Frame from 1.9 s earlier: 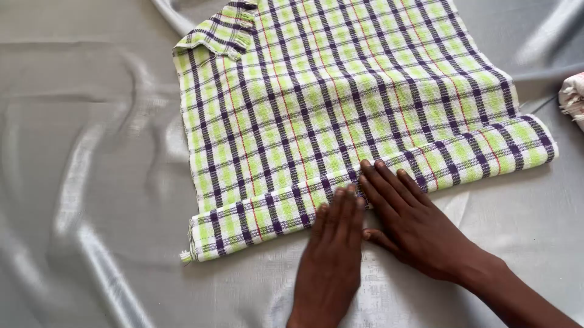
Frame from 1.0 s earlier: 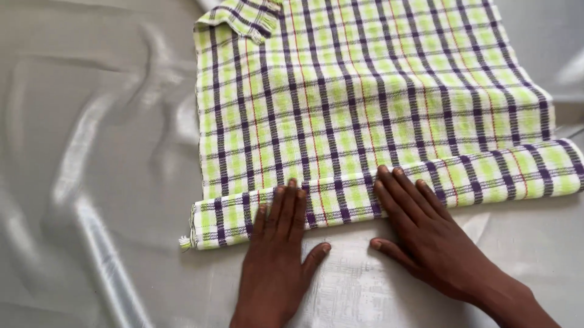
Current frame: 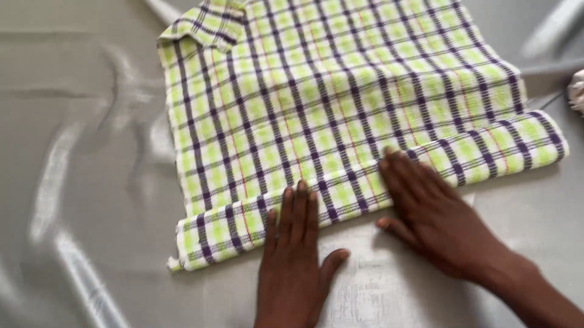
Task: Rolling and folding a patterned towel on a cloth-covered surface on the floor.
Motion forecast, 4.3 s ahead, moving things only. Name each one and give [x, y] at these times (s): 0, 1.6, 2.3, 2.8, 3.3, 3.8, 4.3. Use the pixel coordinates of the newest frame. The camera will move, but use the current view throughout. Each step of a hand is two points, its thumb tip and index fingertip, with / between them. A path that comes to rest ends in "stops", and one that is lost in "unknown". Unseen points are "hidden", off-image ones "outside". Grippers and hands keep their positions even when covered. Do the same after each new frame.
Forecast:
green and purple plaid towel: [338, 123] [324, 123] [341, 133] [341, 112] [334, 115] [333, 115] [337, 119]
left hand: [349, 250]/[308, 193] [218, 268]/[225, 216] [200, 265]/[191, 246] unknown
right hand: [381, 226]/[381, 166] [474, 183]/[453, 142] [531, 179]/[497, 145] [393, 193]/[397, 154] [425, 178]/[441, 126] [361, 225]/[368, 166] [354, 230]/[350, 179]

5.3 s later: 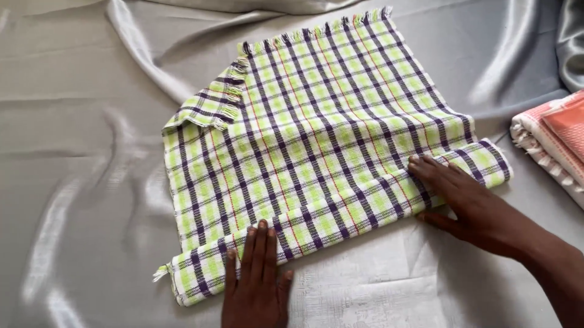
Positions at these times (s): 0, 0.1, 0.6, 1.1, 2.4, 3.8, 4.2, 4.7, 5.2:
green and purple plaid towel: [324, 155] [325, 155] [328, 154] [327, 171] [326, 172] [333, 171] [333, 169] [331, 165] [334, 178]
left hand: [287, 270]/[269, 232] [278, 268]/[264, 231] [217, 281]/[224, 243] [182, 306]/[201, 278] [280, 264]/[257, 231] [352, 276]/[318, 235] [350, 278]/[320, 235] [350, 278]/[321, 233] [358, 281]/[323, 241]
right hand: [419, 220]/[409, 162] [428, 217]/[411, 165] [477, 194]/[447, 161] [492, 203]/[469, 189] [366, 233]/[365, 188] [338, 286]/[329, 226] [333, 287]/[326, 228] [338, 287]/[329, 228] [349, 280]/[342, 222]

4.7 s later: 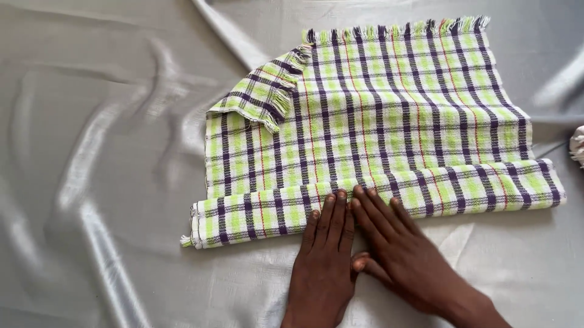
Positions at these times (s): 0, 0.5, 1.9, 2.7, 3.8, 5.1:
green and purple plaid towel: [372, 137] [371, 150] [356, 156] [357, 155] [368, 145] [368, 141]
left hand: [369, 253]/[348, 204] [375, 258]/[348, 212] [358, 262]/[345, 215] [355, 261]/[343, 215] [365, 263]/[358, 218] [350, 307]/[320, 253]
right hand: [356, 259]/[357, 200] [368, 254]/[372, 196] [538, 180]/[562, 174] [550, 174]/[560, 177] [359, 247]/[367, 192] [356, 251]/[366, 193]

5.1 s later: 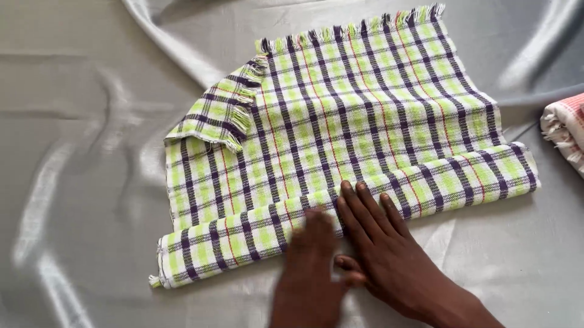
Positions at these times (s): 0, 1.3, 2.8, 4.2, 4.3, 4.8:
green and purple plaid towel: [339, 148] [339, 146] [354, 150] [359, 161] [362, 170] [361, 171]
left hand: [341, 317]/[304, 266] [359, 267]/[327, 210] [353, 270]/[330, 216] [189, 283]/[198, 249] [190, 283]/[194, 255] [206, 262]/[181, 238]
right hand: [337, 261]/[340, 202] [354, 252]/[349, 194] [445, 201]/[453, 142] [556, 208]/[520, 181] [541, 193]/[520, 179] [514, 182]/[506, 149]

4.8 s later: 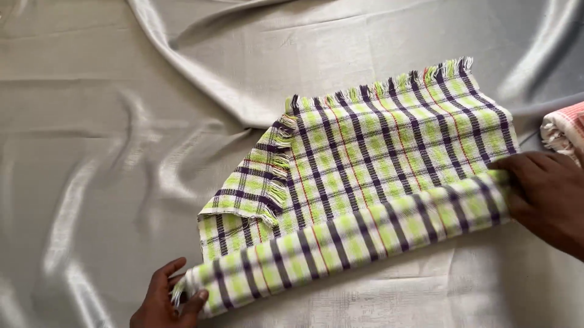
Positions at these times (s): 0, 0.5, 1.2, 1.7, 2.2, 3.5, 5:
green and purple plaid towel: [358, 187] [362, 183] [350, 189] [351, 186] [349, 196] stops
left hand: [205, 285]/[179, 261] [224, 253]/[219, 212] [208, 198]/[157, 177] [336, 280]/[318, 240] [363, 282]/[330, 239] [357, 288]/[331, 240] [359, 287]/[339, 242]
right hand: [507, 192]/[498, 161] [381, 228]/[375, 200] [379, 230]/[371, 199] [333, 285]/[327, 235] [383, 297]/[376, 234] [362, 301]/[360, 235] [364, 298]/[362, 233]

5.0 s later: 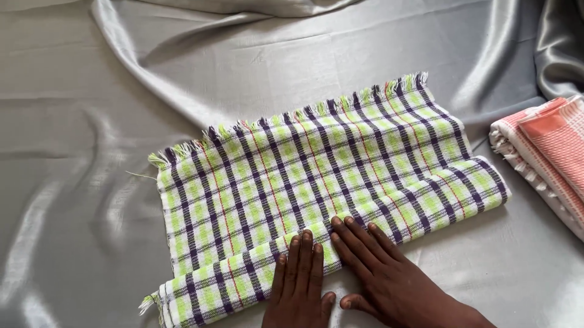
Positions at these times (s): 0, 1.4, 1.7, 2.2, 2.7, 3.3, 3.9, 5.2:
green and purple plaid towel: [319, 200] [320, 194] [323, 200] [319, 203] [320, 197] [329, 210] [322, 199] [323, 205]
left hand: [335, 291]/[315, 246] [251, 306]/[187, 246] [267, 306]/[220, 242] [232, 306]/[230, 254] [185, 307]/[196, 275] [170, 319]/[177, 275] [184, 285]/[174, 243] [329, 282]/[312, 239]
right hand: [339, 301]/[336, 235] [373, 272]/[359, 213] [452, 227]/[460, 169] [450, 230]/[424, 186] [469, 207]/[448, 185] [483, 204]/[467, 193] [442, 193]/[434, 152] [335, 284]/[332, 228]

